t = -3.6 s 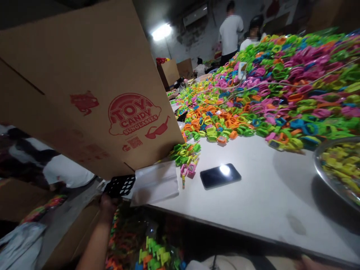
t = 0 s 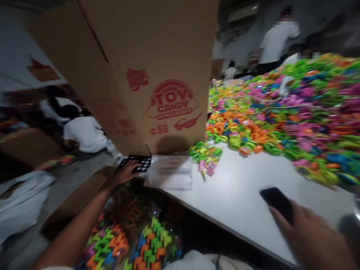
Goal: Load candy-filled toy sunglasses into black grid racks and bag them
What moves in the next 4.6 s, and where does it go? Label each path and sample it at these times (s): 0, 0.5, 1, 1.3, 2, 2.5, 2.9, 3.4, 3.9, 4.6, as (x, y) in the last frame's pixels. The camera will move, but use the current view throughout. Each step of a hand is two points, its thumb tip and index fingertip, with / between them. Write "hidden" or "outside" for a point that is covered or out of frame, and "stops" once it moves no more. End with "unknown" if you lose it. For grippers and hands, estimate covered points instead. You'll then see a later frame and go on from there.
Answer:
black grid rack: (135, 164) (141, 162) (145, 149) (238, 221) (243, 236) (242, 234) (251, 221) (251, 221) (243, 222) (247, 222)
pink candy toy: (202, 168) (204, 167) (226, 184) (304, 228) (256, 190) (244, 187) (235, 181) (240, 179) (244, 179) (245, 180)
pink candy toy: (211, 170) (211, 170) (211, 170) (211, 170) (211, 170) (211, 170) (211, 170) (264, 167) (255, 197) (241, 193)
left hand: (140, 172)/(142, 167) (136, 162)/(138, 161) (143, 157)/(147, 153) (234, 223)/(234, 225) (240, 255)/(257, 241) (241, 228)/(240, 219) (237, 191)/(237, 188) (242, 187)/(238, 190) (240, 186)/(242, 189) (239, 185)/(243, 190)

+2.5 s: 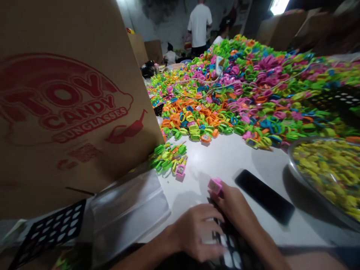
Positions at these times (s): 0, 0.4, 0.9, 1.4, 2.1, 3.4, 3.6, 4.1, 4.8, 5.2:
black grid rack: (228, 240) (229, 215) (229, 215) (223, 220) (227, 218) (230, 216) (231, 213) (228, 212) (233, 202) (232, 205)
pink candy toy: (215, 187) (205, 183) (209, 177) (213, 176) (213, 176) (211, 180) (210, 177) (209, 171) (209, 174) (211, 175)
pink candy toy: (180, 172) (180, 172) (225, 156) (227, 193) (213, 190) (218, 195) (216, 192) (214, 183) (215, 188) (218, 188)
yellow candy toy: hidden hidden hidden hidden (175, 168) (175, 168) (175, 168) (239, 192) (219, 199) (224, 201)
left hand: (229, 253)/(225, 237) (210, 192)/(209, 188) (213, 185)/(211, 189) (211, 184)/(214, 187) (210, 183)/(215, 188) (212, 188)/(210, 190) (210, 186)/(208, 187) (207, 179)/(208, 181) (208, 179)/(208, 183) (206, 182)/(209, 184)
right hand: (212, 193)/(213, 196) (200, 163)/(193, 161) (218, 162)/(220, 161) (217, 188)/(222, 198) (215, 196)/(212, 194) (183, 163)/(177, 161) (184, 160)/(182, 161) (218, 190)/(221, 193) (220, 201)/(214, 202) (223, 204)/(218, 205)

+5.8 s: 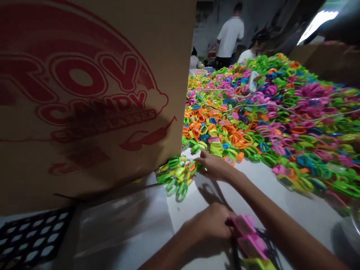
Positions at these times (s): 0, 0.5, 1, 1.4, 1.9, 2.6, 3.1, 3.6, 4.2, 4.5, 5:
black grid rack: (259, 251) (264, 269) outside (263, 263) (271, 262) outside (256, 256) (254, 251) (258, 249) (261, 251) outside
pink candy toy: (244, 225) (242, 222) (235, 211) (232, 211) (234, 213) (237, 208) (227, 198) (228, 196) (227, 198) (228, 199) (237, 208)
pink candy toy: (253, 246) (249, 241) (239, 227) (238, 229) (239, 231) (240, 225) (231, 212) (230, 211) (229, 213) (231, 213) (241, 223)
yellow candy toy: (260, 265) (258, 269) (246, 252) (244, 252) (247, 256) (246, 246) (236, 229) (234, 229) (233, 233) (237, 233) (247, 244)
orange candy toy: (191, 168) (226, 188) (292, 227) outside outside outside (243, 257) (241, 257) (242, 261) (244, 263) outside
green candy toy: hidden (214, 177) (229, 194) (229, 194) (229, 194) (222, 191) (295, 242) outside outside outside outside
left hand: (239, 238)/(235, 243) (234, 236)/(233, 237) (235, 226)/(234, 226) (233, 226)/(235, 224) (231, 223)/(235, 230) (236, 223)/(235, 222) (228, 215)/(229, 209) (220, 213)/(225, 214) (228, 212)/(226, 213) (224, 211)/(224, 214) (225, 224)/(229, 219)
right hand: (202, 168)/(197, 163) (224, 187)/(221, 185) (284, 246)/(281, 251) outside outside (231, 193)/(219, 187) (272, 236)/(269, 236) outside outside outside (248, 199)/(239, 193)

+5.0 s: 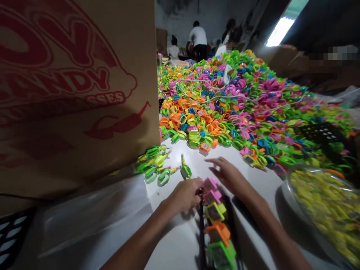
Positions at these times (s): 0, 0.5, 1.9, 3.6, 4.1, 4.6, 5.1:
black grid rack: (219, 232) hidden (217, 231) (217, 231) (221, 232) (226, 232) (229, 239)
pink candy toy: (210, 185) hidden (210, 196) (211, 194) (211, 206) (206, 190) (208, 185)
pink candy toy: (213, 197) hidden (210, 209) (212, 208) (212, 221) (208, 203) (209, 198)
yellow candy toy: (216, 212) hidden (209, 227) (214, 225) (212, 222) (209, 220) (210, 213)
orange candy toy: (219, 232) hidden (206, 246) (215, 245) (212, 243) (209, 240) (212, 234)
green candy toy: (221, 255) hidden hidden hidden hidden (212, 259) (214, 254)
green candy toy: (186, 171) (227, 162) hidden hidden hidden hidden (221, 266)
green candy toy: (164, 177) (164, 177) (164, 177) (223, 198) (225, 213) (217, 193) (214, 188)
green candy toy: (150, 174) (150, 174) (150, 174) (150, 174) (150, 174) (229, 159) (236, 209)
right hand: (218, 176)/(212, 173) (217, 172)/(218, 173) (182, 171)/(177, 167) (220, 184)/(217, 183) (159, 171)/(160, 168) (211, 166)/(214, 164) (220, 205)/(217, 208)

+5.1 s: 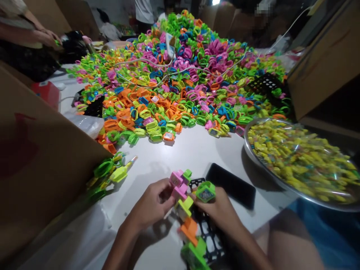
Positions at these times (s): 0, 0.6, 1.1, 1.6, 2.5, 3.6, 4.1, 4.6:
black grid rack: (205, 225) (198, 223) (202, 215) (191, 221) (203, 231) (202, 209) hidden hidden
pink candy toy: (177, 178) (178, 181) (185, 189) (180, 168) (187, 176) (177, 168) hidden hidden
pink candy toy: (180, 191) (180, 195) (187, 205) (179, 180) (186, 191) (180, 180) hidden hidden
yellow candy toy: (184, 207) (182, 212) (188, 223) (177, 195) (185, 209) (183, 193) hidden hidden
orange candy toy: (188, 229) (185, 234) (180, 223) (175, 212) (183, 228) (187, 209) hidden hidden
green candy toy: (194, 250) (189, 255) (180, 242) (172, 231) (182, 250) (191, 226) hidden hidden
green candy toy: (199, 264) (193, 268) (180, 259) (169, 251) outside (194, 239) hidden hidden
green candy toy: (187, 175) (188, 179) (198, 189) (191, 170) (197, 177) (188, 165) hidden hidden
green candy toy: (205, 192) (190, 195) (202, 206) (191, 185) (196, 194) (192, 178) hidden hidden
yellow candy toy: (119, 174) (119, 174) (119, 174) (159, 136) (209, 215) (195, 192) hidden hidden
left hand: (178, 196)/(179, 191) (177, 198)/(178, 208) (183, 217)/(179, 214) (179, 194)/(175, 192) (189, 214)/(188, 220) (177, 207)/(181, 202) unknown
right hand: (189, 196)/(191, 198) (191, 205)/(186, 203) (150, 161)/(144, 160) (160, 150)/(160, 150) (197, 217)/(197, 216) (192, 176)/(191, 176) (125, 161)/(125, 163) (175, 153)/(171, 150)

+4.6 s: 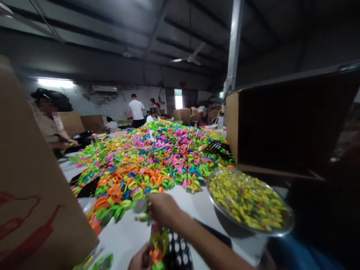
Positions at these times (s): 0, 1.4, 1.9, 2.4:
black grid rack: hidden (179, 248) (184, 244) (174, 226)
pink candy toy: hidden (156, 224) (158, 210) (154, 207)
pink candy toy: hidden (159, 235) (161, 218) (157, 214)
yellow candy toy: hidden (163, 250) (165, 228) (161, 223)
orange candy toy: hidden (167, 267) (169, 239) (166, 234)
green candy toy: hidden outside (175, 253) hidden
green candy toy: hidden outside (181, 269) hidden
green candy toy: hidden (162, 219) (164, 206) (161, 204)
green candy toy: hidden (167, 230) (168, 214) (165, 212)
yellow candy toy: hidden (171, 243) (171, 222) (169, 219)
green candy toy: (141, 205) (179, 261) (178, 233) hidden
green candy toy: hidden outside outside (174, 233)
right hand: (154, 210)/(151, 209) outside outside (156, 251)/(157, 255)

